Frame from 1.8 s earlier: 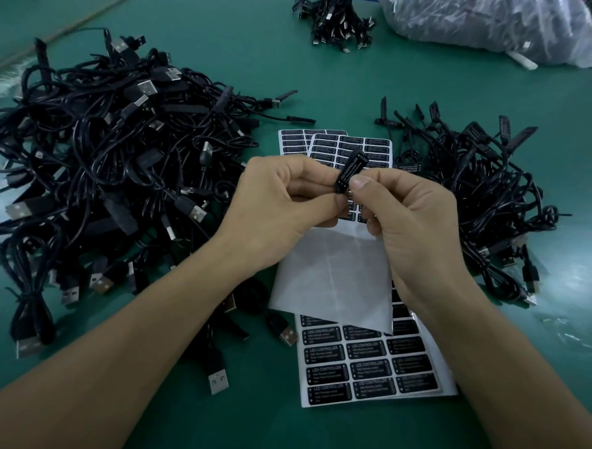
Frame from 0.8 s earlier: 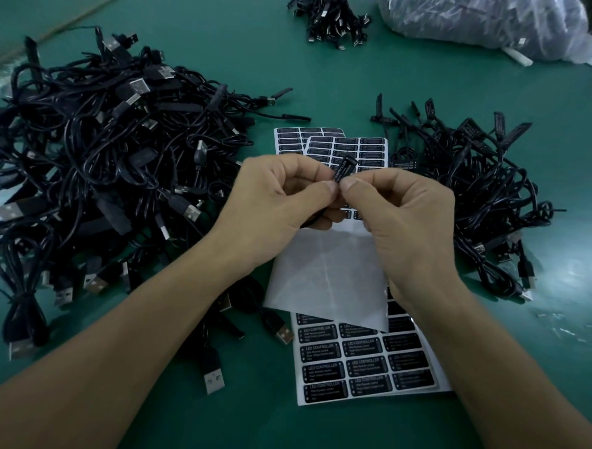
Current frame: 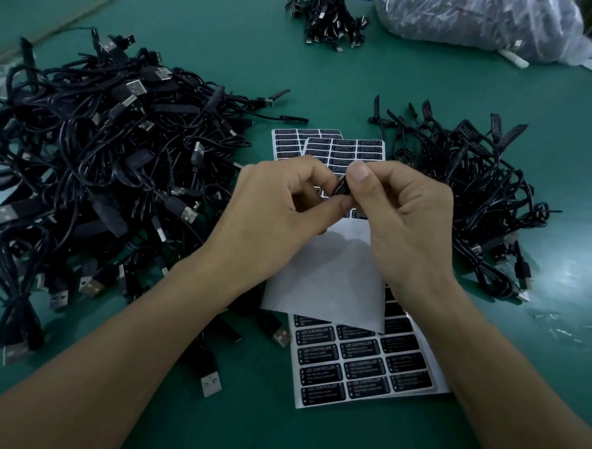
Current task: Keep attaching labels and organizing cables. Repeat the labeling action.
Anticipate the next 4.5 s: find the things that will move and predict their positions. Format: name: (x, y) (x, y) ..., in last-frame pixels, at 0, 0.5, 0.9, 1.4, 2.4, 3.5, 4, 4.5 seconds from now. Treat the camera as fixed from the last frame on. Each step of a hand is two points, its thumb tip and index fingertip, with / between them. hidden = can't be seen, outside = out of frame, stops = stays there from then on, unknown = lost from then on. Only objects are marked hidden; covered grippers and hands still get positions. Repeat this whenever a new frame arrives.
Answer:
black USB cable with controller: (339, 190) (308, 190) (331, 180) (311, 189) (482, 239) stops
black USB cable with controller: hidden hidden hidden hidden hidden (241, 179) (268, 153) (320, 186)
partly used sheet of black labels: (330, 240) (330, 240) (330, 240) (330, 240) (346, 236) stops
small black label: (342, 184) (300, 129) (294, 108) (314, 74) hidden hidden hidden hidden
left hand: (351, 198)/(338, 202) (314, 136)/(304, 141) (309, 106)/(303, 126) (216, 88)/(258, 100) (225, 151)/(200, 113) (267, 189)/(247, 130) (270, 113)/(254, 63) (328, 169)/(326, 120)
right hand: (352, 165)/(340, 181) (284, 227)/(288, 215) (293, 208)/(300, 198) (316, 187)/(317, 187) (351, 190)/(350, 174) (346, 194)/(343, 179) (320, 201)/(325, 183) (302, 202)/(311, 208)

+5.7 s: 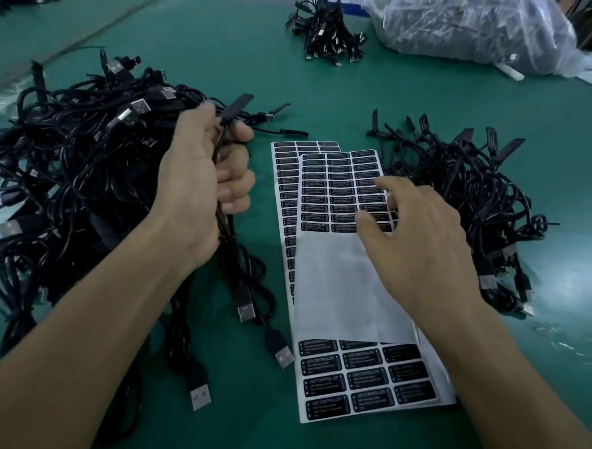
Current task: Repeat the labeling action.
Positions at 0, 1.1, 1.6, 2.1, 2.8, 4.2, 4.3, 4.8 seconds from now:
black USB cable with controller: (229, 236) (233, 303) (234, 309) (237, 314) (236, 315) (236, 302) (238, 302) (238, 317)
partly used sheet of black labels: (348, 246) (337, 253) (346, 252) (333, 256) (329, 259) (320, 265) stops
small black label: hidden hidden (352, 221) (334, 220) (335, 219) (315, 208) (318, 208) (327, 211)
left hand: (214, 110)/(246, 139) (300, 203)/(333, 212) (344, 262)/(338, 212) (347, 231)/(336, 216) (336, 220)/(337, 228) (305, 191)/(308, 207) (309, 192)/(312, 209) (323, 200)/(329, 210)
right hand: (361, 207)/(375, 176) (331, 230)/(351, 191) (356, 211)/(366, 180) (343, 213)/(349, 210) (337, 222)/(347, 211) (358, 238)/(359, 228) (357, 239)/(358, 229) (315, 223)/(325, 222)

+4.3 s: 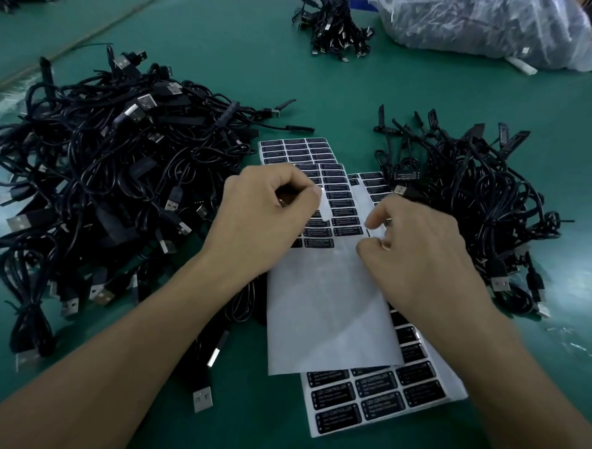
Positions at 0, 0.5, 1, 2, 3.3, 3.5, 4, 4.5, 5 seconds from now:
black USB cable with controller: (242, 298) (242, 313) (242, 315) (249, 300) (276, 284) (277, 283) (276, 283) (284, 277) (283, 276)
small black label: (324, 204) (333, 207) (334, 209) (352, 176) (347, 181) stops
left hand: (315, 187)/(318, 205) (329, 196)/(335, 206) (328, 197)/(331, 214) (340, 199)/(332, 188) (345, 209)/(340, 206) (346, 209)/(341, 206) (347, 210)/(341, 208) (334, 194)/(347, 206) (333, 198)/(346, 212)
right hand: (363, 236)/(364, 226) (321, 220)/(331, 218) (321, 212)/(334, 213) (351, 184)/(354, 184) (350, 187)/(347, 185) (351, 187)/(349, 186) (351, 183)/(347, 185) (348, 184)/(344, 182) (346, 190)/(346, 187)

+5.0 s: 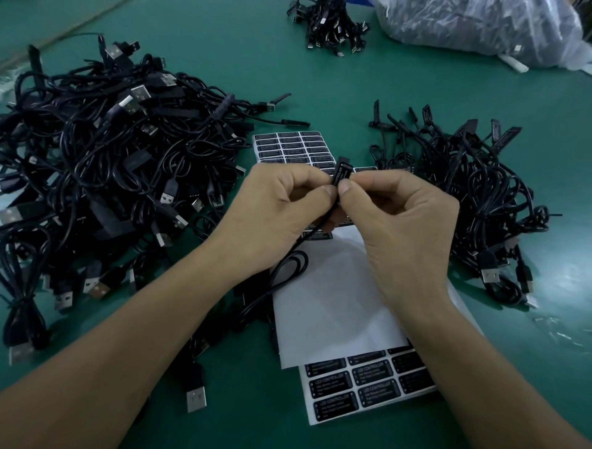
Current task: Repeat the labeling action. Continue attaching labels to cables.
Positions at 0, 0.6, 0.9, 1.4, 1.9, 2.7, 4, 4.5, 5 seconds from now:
black USB cable with controller: (280, 268) (279, 275) (279, 278) (292, 240) (456, 156) (470, 199) hidden hidden hidden
black USB cable with controller: hidden hidden hidden hidden (249, 268) (245, 263) (292, 214) (305, 210) (300, 191)
small black label: (341, 173) (342, 188) (344, 185) (275, 127) hidden hidden hidden hidden hidden
left hand: (329, 193)/(342, 206) (345, 199)/(342, 218) (353, 200)/(356, 201) (300, 131)/(294, 144) (220, 94)/(265, 129) (199, 102)/(237, 136) (285, 133)/(258, 188) (260, 130)/(248, 157) (296, 123)/(308, 152)
right hand: (342, 185)/(342, 182) (347, 170)/(343, 178) (364, 161)/(342, 167) (263, 249)/(284, 252) (434, 139)/(419, 160) (238, 278)/(231, 238) (311, 194)/(301, 191) (350, 172)/(339, 170) (328, 184)/(331, 179)

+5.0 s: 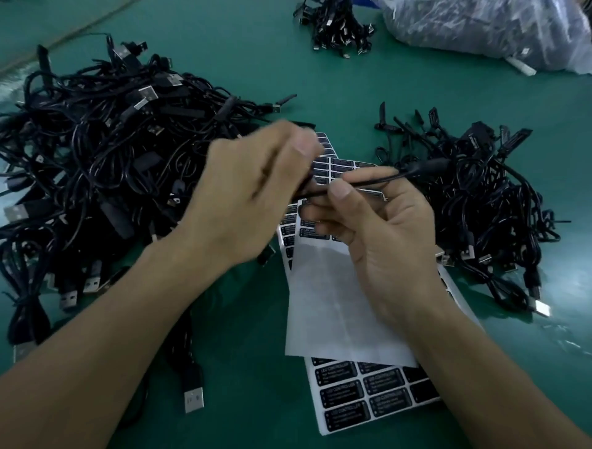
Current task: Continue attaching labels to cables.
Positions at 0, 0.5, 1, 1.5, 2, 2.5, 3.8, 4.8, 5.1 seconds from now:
black USB cable with controller: (305, 193) (292, 170) (325, 184) (332, 196) (317, 186) (313, 206) (306, 202) (292, 187) (299, 187)
partly used sheet of black labels: (340, 257) (340, 257) (340, 257) (354, 257) (355, 248) (348, 235) (330, 238) (325, 246) (325, 246)
small black label: hidden hidden hidden hidden hidden (343, 219) (334, 210) (329, 209) (333, 204)
left hand: (303, 123)/(314, 154) (319, 160)/(298, 193) (346, 184)/(343, 167) (329, 193)/(317, 213) (312, 188)/(327, 183) (336, 215)/(339, 207) (335, 217)/(333, 202) (314, 192)/(313, 174) (330, 192)/(325, 178)
right hand: (334, 186)/(338, 181) (396, 160)/(393, 168) (355, 182)/(336, 169) (365, 199)/(371, 178) (351, 205)/(380, 156) (361, 192)/(378, 161) (343, 205)/(361, 163) (325, 214)/(342, 210) (326, 211)/(332, 213)

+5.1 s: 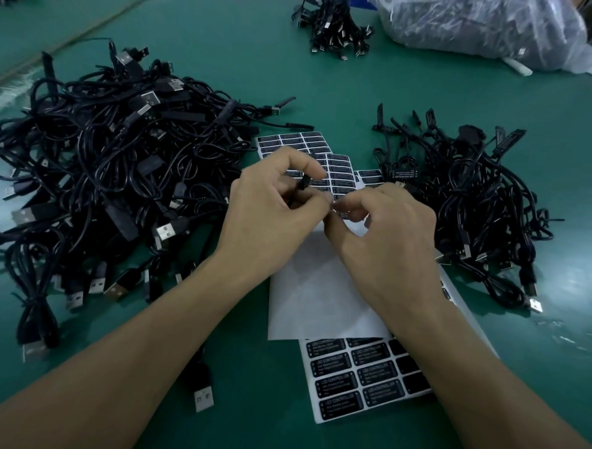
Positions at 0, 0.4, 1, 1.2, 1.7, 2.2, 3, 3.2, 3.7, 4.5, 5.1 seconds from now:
black USB cable with controller: (300, 188) (298, 187) (301, 182) (314, 175) (338, 188) stops
small black label: (333, 204) (346, 188) (353, 184) (369, 170) (358, 174) (357, 176) stops
left hand: (330, 192)/(325, 178) (327, 197)/(329, 175) (322, 180)/(327, 168) (313, 174)/(330, 161) (332, 188)/(342, 197) (329, 197)/(345, 205) (334, 199)/(352, 195) stops
right hand: (326, 210)/(332, 213) (346, 189)/(340, 202) (354, 183)/(351, 190) (366, 174)/(363, 178) (359, 180)/(352, 184) (358, 179)/(355, 180) (354, 182)/(355, 180) stops

